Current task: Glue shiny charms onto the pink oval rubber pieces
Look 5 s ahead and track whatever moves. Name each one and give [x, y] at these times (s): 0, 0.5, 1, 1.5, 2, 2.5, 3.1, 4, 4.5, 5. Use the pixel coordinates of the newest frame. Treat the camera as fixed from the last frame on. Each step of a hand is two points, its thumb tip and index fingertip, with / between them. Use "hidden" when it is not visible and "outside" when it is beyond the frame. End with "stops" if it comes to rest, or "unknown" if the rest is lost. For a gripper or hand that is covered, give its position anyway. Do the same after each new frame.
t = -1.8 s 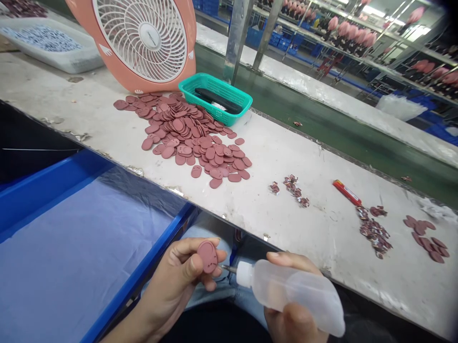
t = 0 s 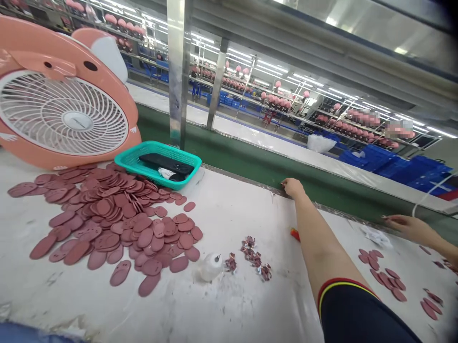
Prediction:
small shiny charm: [283, 183] outside hidden hidden hidden hidden hidden hidden hidden hidden
right hand: [278, 177]/[280, 176] [267, 270]/[266, 258] unknown

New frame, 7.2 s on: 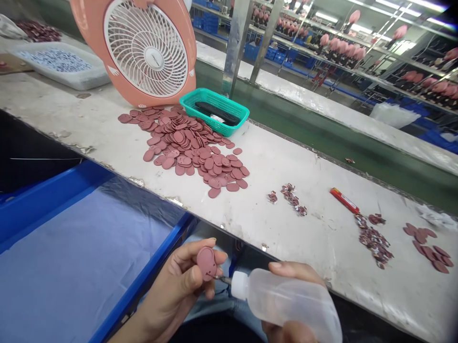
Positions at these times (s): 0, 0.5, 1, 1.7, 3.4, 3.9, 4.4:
translucent glue bottle: [290, 303] [285, 299] [283, 294] [288, 293] [259, 192] stops
pink oval rubber piece: [206, 263] [207, 261] [205, 259] [207, 261] hidden hidden [219, 264]
small shiny charm: hidden hidden [259, 119] [259, 119] [304, 140] [306, 172] [320, 188]
right hand: [279, 328]/[265, 273] [279, 314]/[266, 269] [281, 311]/[273, 268] [286, 306]/[276, 269] [302, 141]/[305, 139] [302, 176]/[302, 172] [313, 186]/[307, 185]

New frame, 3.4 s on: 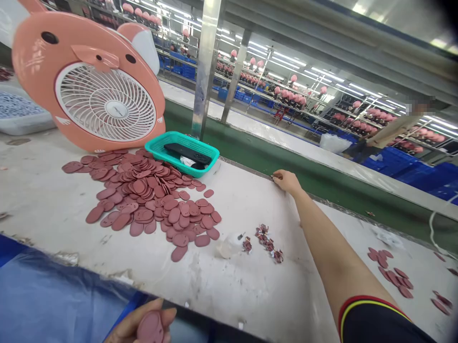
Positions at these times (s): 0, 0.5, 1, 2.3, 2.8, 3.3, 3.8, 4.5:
small shiny charm: [273, 176] [278, 212] [289, 246] hidden hidden hidden hidden outside
right hand: [272, 177]/[274, 174] [276, 215]/[276, 209] [284, 239]/[279, 234] outside outside unknown

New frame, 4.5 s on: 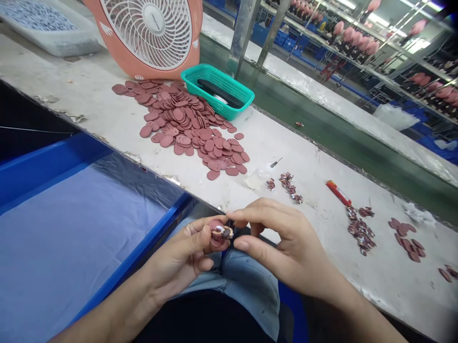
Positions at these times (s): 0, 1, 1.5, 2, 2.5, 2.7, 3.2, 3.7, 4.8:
pink oval rubber piece: [216, 232] [200, 210] [162, 207] [159, 181] hidden hidden hidden hidden hidden
small shiny charm: [223, 232] [197, 217] [150, 210] hidden hidden hidden hidden hidden hidden
left hand: [215, 227]/[219, 227] [181, 218]/[183, 218] [156, 207]/[159, 211] [165, 183]/[161, 181] [163, 184]/[159, 180] [158, 181]/[153, 176] [151, 178]/[146, 174] [149, 175]/[144, 171] [143, 173]/[138, 169]
right hand: [233, 246]/[224, 219] [208, 225]/[201, 215] [162, 227]/[156, 218] [179, 243]/[174, 239] [183, 241]/[178, 237] [185, 241]/[179, 237] [187, 239]/[182, 235] [190, 237]/[185, 235] [191, 237]/[186, 235]

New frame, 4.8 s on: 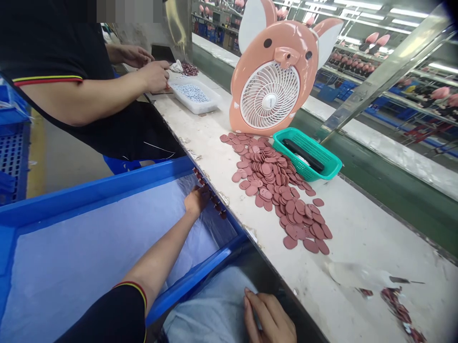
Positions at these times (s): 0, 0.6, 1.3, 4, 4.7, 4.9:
translucent glue bottle: [354, 276] [354, 276] [354, 276] [354, 276] [397, 317] outside
pink oval rubber piece: [290, 242] [290, 242] [290, 242] [290, 242] [288, 269] [293, 290]
left hand: [209, 196]/[206, 191] [212, 202]/[209, 196] [218, 209]/[215, 203] [197, 197]/[195, 190] [277, 278]/[296, 291] [290, 292]/[301, 295]
right hand: [249, 300]/[245, 294] [250, 300]/[246, 294] [252, 301]/[247, 296] [326, 326]/[331, 324] [369, 299]/[382, 289] [344, 332]/[345, 311]

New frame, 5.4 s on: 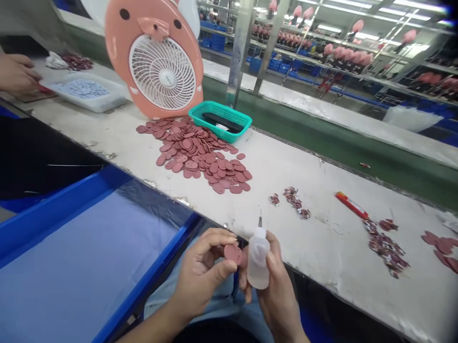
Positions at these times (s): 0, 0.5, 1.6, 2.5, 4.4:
translucent glue bottle: [258, 260] [326, 289] [306, 292] [300, 285] [258, 197]
pink oval rubber piece: [233, 254] [219, 251] [229, 257] [230, 257] [218, 233]
small shiny charm: hidden hidden [269, 142] [269, 142] [325, 141]
left hand: [235, 260]/[234, 243] [219, 243]/[224, 236] [227, 256]/[234, 246] [233, 253]/[234, 245] [216, 225]/[223, 230]
right hand: [264, 251]/[255, 236] [330, 307]/[300, 260] [305, 310]/[290, 273] [301, 292]/[290, 264] [319, 152]/[316, 149]

